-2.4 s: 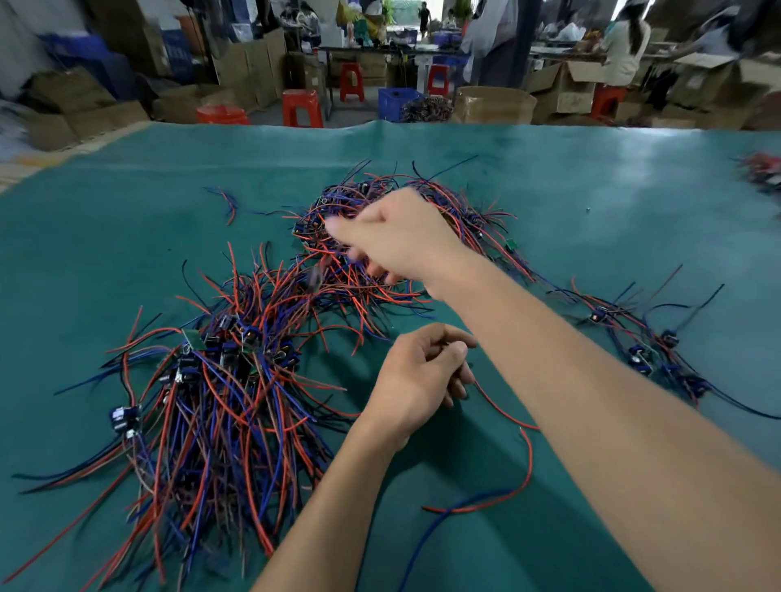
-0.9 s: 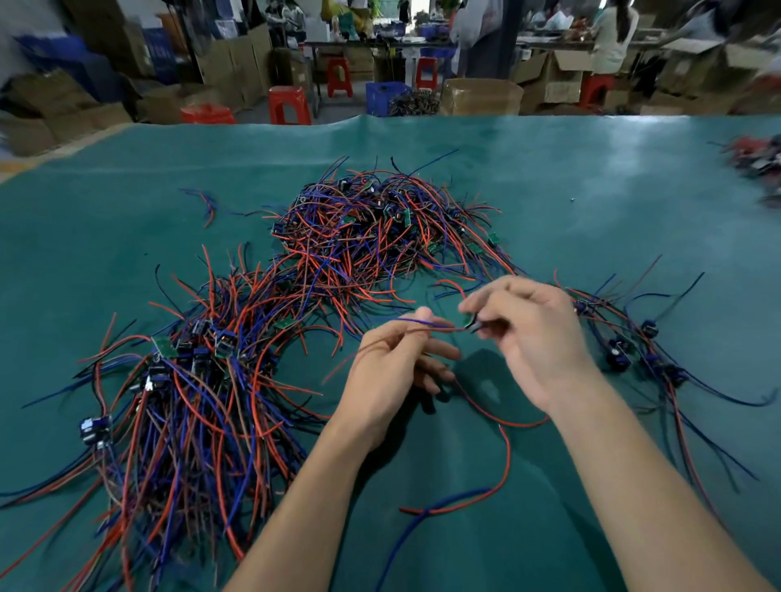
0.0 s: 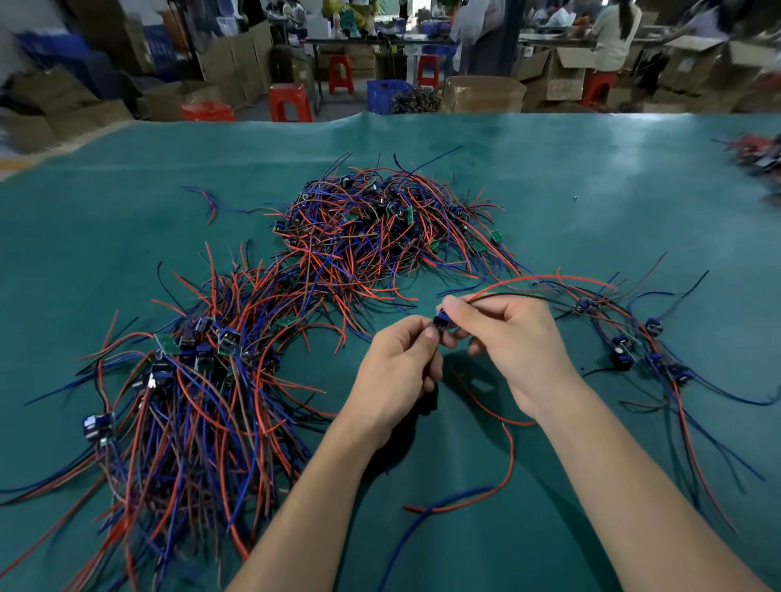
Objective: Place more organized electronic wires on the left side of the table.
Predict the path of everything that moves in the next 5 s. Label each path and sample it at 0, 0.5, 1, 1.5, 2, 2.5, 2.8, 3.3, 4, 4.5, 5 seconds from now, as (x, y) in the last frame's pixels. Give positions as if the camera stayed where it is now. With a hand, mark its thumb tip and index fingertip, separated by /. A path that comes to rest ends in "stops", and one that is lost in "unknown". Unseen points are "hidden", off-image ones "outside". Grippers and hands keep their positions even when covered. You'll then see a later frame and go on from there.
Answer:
small circuit board with red, black and blue wires: (442, 321) (459, 327) (437, 302) (592, 201) (222, 307) stops
small circuit board with red, black and blue wires: hidden hidden hidden hidden hidden hidden hidden hidden hidden (442, 254) (441, 310)
left hand: (429, 327)/(449, 346) (444, 335)/(461, 357) (428, 323)/(442, 341) (440, 336)/(454, 352) (432, 345)/(443, 349) (430, 344)/(444, 343) (428, 336)/(437, 336) (425, 319)/(443, 346) (424, 341)/(442, 338) (411, 310)/(433, 322) (424, 331)/(438, 339)
right hand: (444, 298)/(438, 310) (535, 261)/(541, 290) (428, 309)/(430, 327) (595, 192)/(585, 224) (306, 236)/(325, 239) (445, 248)/(429, 244) (455, 260)/(446, 246) (435, 361)/(438, 354) (441, 275)/(438, 247) (434, 291)/(428, 309) (429, 340)/(438, 369)

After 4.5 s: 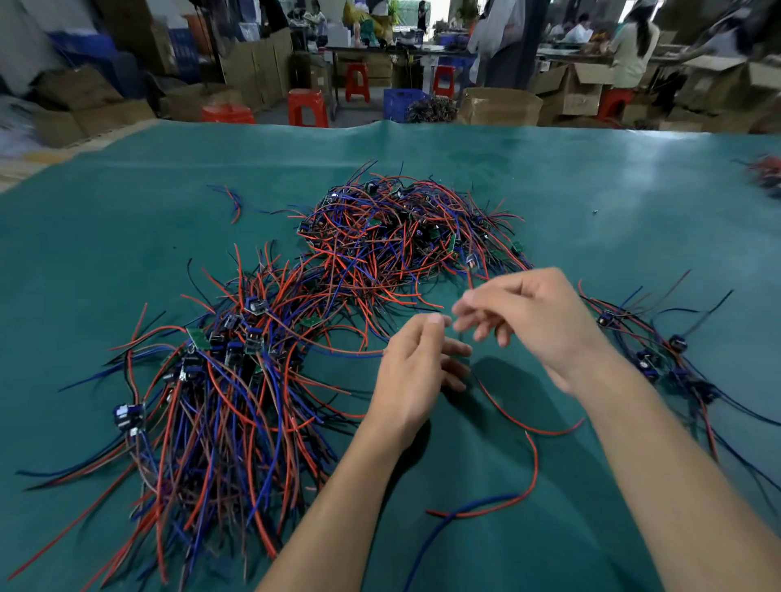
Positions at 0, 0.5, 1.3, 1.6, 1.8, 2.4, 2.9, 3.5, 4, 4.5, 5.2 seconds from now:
small circuit board with red, black and blue wires: (470, 262) (466, 318) (498, 345) (473, 325) (472, 316) (587, 160) (329, 339) stops
small green circuit board with red, black and blue wires: hidden hidden hidden hidden hidden hidden (435, 271) (518, 288) (458, 330) (474, 332) (551, 292)
left hand: (436, 316)/(456, 330) (448, 337)/(462, 346) (484, 343)/(487, 374) (457, 326)/(470, 353) (455, 331)/(469, 348) (467, 355)/(487, 370) (460, 343)/(476, 352) (447, 343)/(461, 338) (447, 330)/(455, 357) (459, 333)/(473, 320) (451, 331)/(471, 324)
right hand: (462, 299)/(455, 316) (456, 347)/(463, 377) (555, 288)/(561, 295) (614, 288)/(600, 299) (464, 321)/(457, 337) (567, 164)/(549, 190) (432, 290)/(423, 271) (515, 287)/(520, 280) (479, 359)/(460, 353) (488, 323)/(479, 327) (558, 287)/(544, 280)

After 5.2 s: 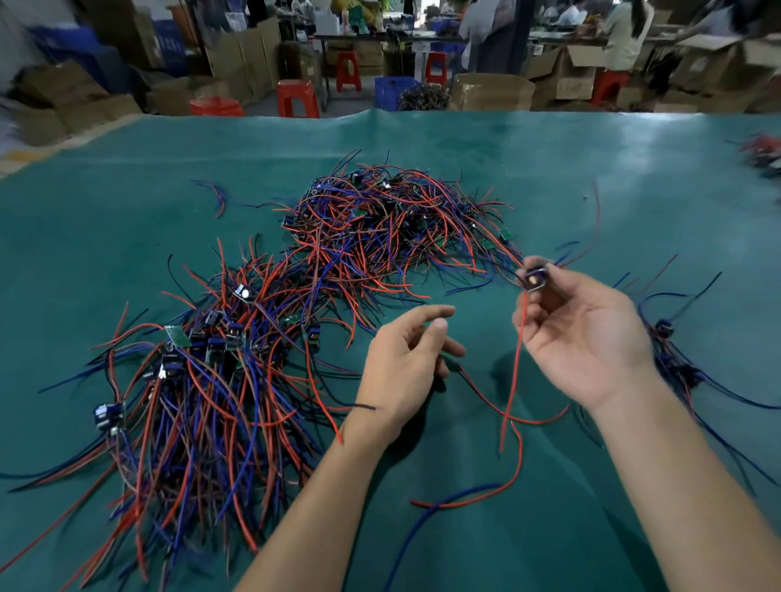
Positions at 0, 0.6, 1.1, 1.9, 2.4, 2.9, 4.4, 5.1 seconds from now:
small green circuit board with red, black and blue wires: (535, 278) (458, 322) (480, 330) (490, 294) (493, 132) (306, 322) stops
small circuit board with red, black and blue wires: hidden hidden hidden hidden hidden (419, 220) (424, 213) (417, 303)
left hand: (436, 321)/(456, 313) (460, 341)/(466, 334) (462, 338)/(467, 348) (458, 333)/(460, 348) (447, 327)/(458, 328) (447, 337)/(457, 330) (440, 335)/(443, 318) (424, 314)/(445, 335)
right hand: (541, 273)/(526, 266) (463, 309)/(456, 307) (516, 274)/(511, 281) (474, 299)/(475, 294) (472, 133)/(472, 131) (414, 250)/(402, 252) (454, 225)/(461, 232) (450, 331)/(456, 346)

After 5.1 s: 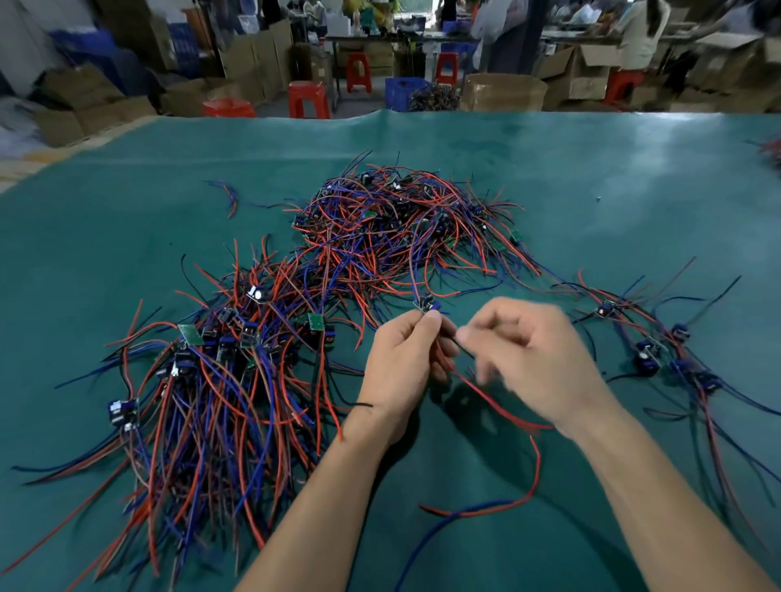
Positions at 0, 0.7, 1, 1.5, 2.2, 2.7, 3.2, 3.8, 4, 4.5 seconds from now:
small circuit board with red, black and blue wires: (427, 305) (472, 322) (482, 329) (459, 314) (629, 252) (295, 287) (283, 338) stops
small circuit board with red, black and blue wires: hidden hidden hidden hidden hidden hidden hidden (478, 304) (438, 308) (463, 320)
left hand: (434, 315)/(455, 337) (461, 326)/(465, 362) (469, 331)/(470, 368) (447, 319)/(466, 352) (471, 338)/(481, 370) (454, 336)/(474, 370) (453, 330)/(471, 357) (436, 312)/(451, 322) (433, 312)/(453, 324) (455, 347)/(476, 356)
right hand: (460, 334)/(465, 348) (472, 306)/(483, 309) (511, 283)/(512, 299) (604, 278)/(599, 287) (624, 247)/(628, 261) (312, 225)/(339, 265) (452, 278)/(440, 282) (483, 321)/(488, 308) (473, 398)/(466, 385) (469, 302)/(465, 315)

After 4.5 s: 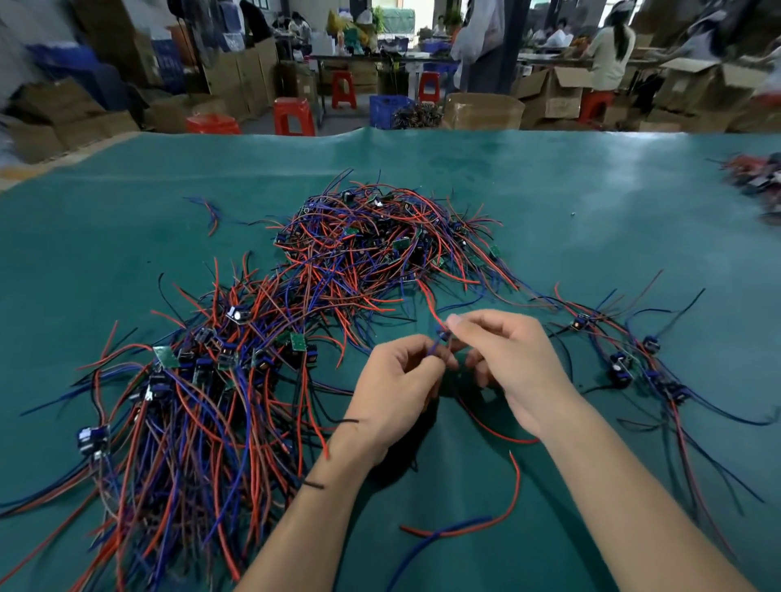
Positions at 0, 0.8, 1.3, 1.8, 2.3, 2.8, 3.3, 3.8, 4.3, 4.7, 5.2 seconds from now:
small circuit board with red, black and blue wires: (443, 336) (464, 329) (491, 317) (443, 334) (455, 339) (440, 322) (619, 230) (335, 331) stops
small circuit board with red, black and blue wires: hidden hidden hidden hidden hidden hidden hidden hidden (472, 274) (432, 358) (430, 340)
left hand: (435, 362)/(455, 371) (442, 353)/(459, 367) (455, 331)/(468, 379) (440, 347)/(458, 372) (447, 347)/(460, 384) (442, 338)/(455, 373) (442, 347)/(462, 376) (444, 351)/(461, 372) (424, 343)/(440, 354) (434, 340)/(445, 355) (422, 332)/(429, 314)
right hand: (447, 318)/(444, 331) (470, 321)/(467, 318) (478, 312)/(474, 314) (452, 323)/(460, 328) (587, 279)/(592, 286) (434, 336)/(440, 342) (597, 234)/(604, 238) (361, 268)/(376, 278) (478, 286)/(480, 276) (429, 377)/(451, 370) (433, 336)/(426, 344)

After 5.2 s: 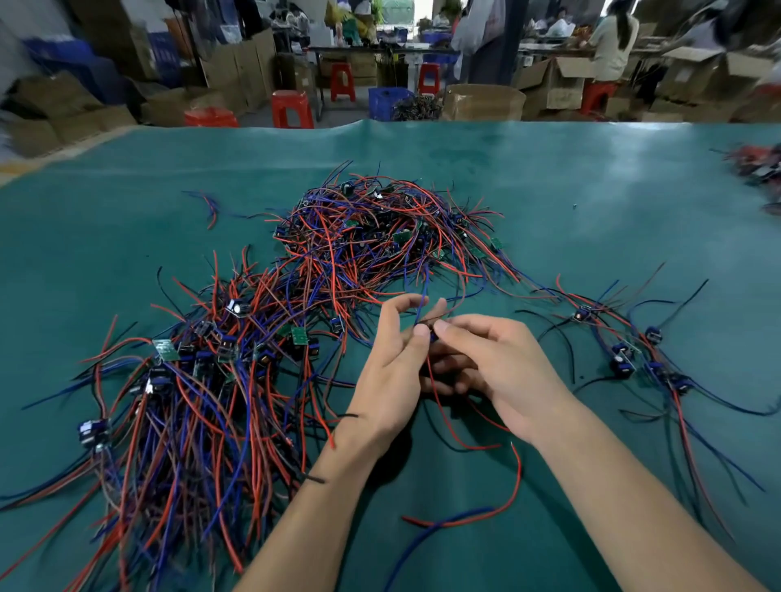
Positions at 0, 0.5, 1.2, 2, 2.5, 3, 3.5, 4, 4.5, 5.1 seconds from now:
small circuit board with red, black and blue wires: (431, 332) (442, 332) (433, 329) (440, 321) (455, 332) (441, 323) (434, 316) (534, 277) (192, 285) (200, 368)
left hand: (423, 324)/(429, 306) (427, 323)/(421, 322) (418, 322)/(415, 330) (426, 333)/(420, 336) (439, 346)/(425, 352) (425, 339)/(411, 341) (425, 335)/(412, 332) (451, 353)/(442, 350) (439, 362)/(443, 358) (434, 355)/(440, 352)
right hand: (434, 328)/(426, 337) (442, 321)/(451, 322) (451, 347)/(452, 325) (437, 325)/(435, 316) (464, 314)/(472, 325) (563, 283)/(572, 288) (443, 323)/(440, 332) (537, 275)/(543, 280) (227, 224)/(259, 257) (416, 259)/(397, 245)

